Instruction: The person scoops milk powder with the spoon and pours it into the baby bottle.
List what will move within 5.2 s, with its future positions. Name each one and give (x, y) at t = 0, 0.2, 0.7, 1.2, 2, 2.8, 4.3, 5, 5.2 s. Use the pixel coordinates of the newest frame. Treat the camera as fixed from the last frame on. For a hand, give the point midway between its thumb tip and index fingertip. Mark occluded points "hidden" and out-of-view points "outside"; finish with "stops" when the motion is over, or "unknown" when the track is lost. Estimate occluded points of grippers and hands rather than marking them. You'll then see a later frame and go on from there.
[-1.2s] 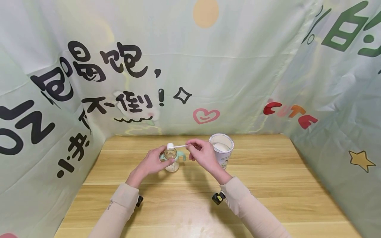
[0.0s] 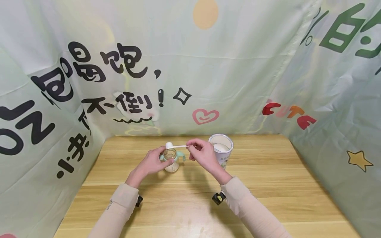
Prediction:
white plastic measuring spoon: (176, 146) (176, 147) (177, 147) (179, 147) (177, 151) (177, 151) (190, 144) (200, 140) (203, 140)
left hand: (175, 156) (175, 156) (175, 155) (175, 155) (175, 155) (175, 155) (183, 148) (195, 144) (198, 144)
right hand: (190, 147) (191, 147) (191, 147) (192, 144) (190, 151) (190, 151) (203, 140) (215, 137) (218, 136)

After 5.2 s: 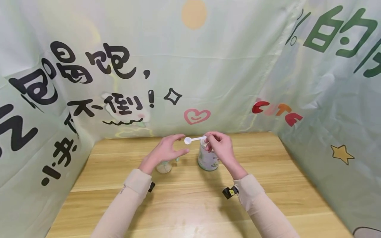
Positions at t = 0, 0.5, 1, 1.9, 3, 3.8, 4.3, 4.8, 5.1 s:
white plastic measuring spoon: (195, 139) (202, 138) (210, 137) (217, 139) (216, 142) (216, 141) (215, 141) stops
left hand: (190, 144) (196, 142) (203, 142) (209, 141) stops
right hand: (209, 135) (217, 134) (225, 134) (232, 136) (229, 139) (227, 138) (223, 140) (221, 145) (221, 145)

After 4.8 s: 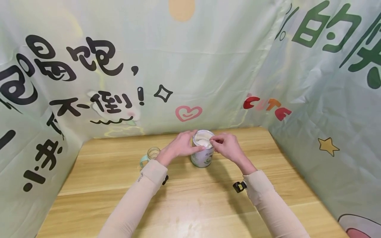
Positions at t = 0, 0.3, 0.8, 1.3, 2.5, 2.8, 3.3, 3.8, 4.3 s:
white plastic measuring spoon: (207, 140) (206, 141) (207, 141) (206, 140) (209, 137) (209, 138) (210, 136) (208, 130) (199, 131)
right hand: (214, 142) (214, 142) (214, 141) (213, 140) (218, 132) (220, 132) (223, 130) (223, 125) (214, 126)

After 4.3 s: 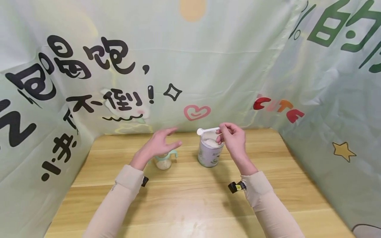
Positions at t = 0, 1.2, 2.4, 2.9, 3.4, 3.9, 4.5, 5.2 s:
white plastic measuring spoon: (207, 130) (181, 139) (170, 143) (168, 144) stops
left hand: (182, 136) (168, 148) (165, 152) stops
right hand: (223, 126) (194, 133) (181, 140) (179, 142) (179, 145) stops

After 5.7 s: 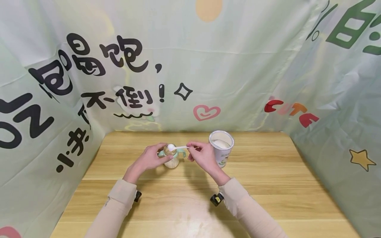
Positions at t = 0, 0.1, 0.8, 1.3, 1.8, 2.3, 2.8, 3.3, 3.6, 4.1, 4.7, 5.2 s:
white plastic measuring spoon: (178, 147) (178, 147) (182, 143) (190, 139) (200, 135) (210, 134) (219, 133) (225, 134) (226, 135) (226, 136) (224, 140) (224, 141)
left hand: (173, 151) (173, 151) (173, 150) (179, 144) (188, 140) (199, 139) (208, 140) (216, 139) stops
right hand: (190, 147) (190, 147) (196, 140) (205, 135) (215, 131) (225, 131) (234, 130) (241, 130) (243, 131) (239, 135) (232, 141) (233, 142)

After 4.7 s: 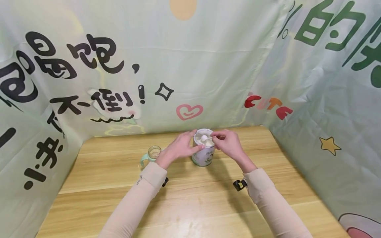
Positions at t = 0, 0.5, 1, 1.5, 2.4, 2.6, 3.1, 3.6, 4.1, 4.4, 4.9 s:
right hand: (216, 138) (217, 139) (215, 138) (212, 140) (218, 133) (219, 132) (221, 131) (218, 130) (221, 130) (221, 129) (221, 125)

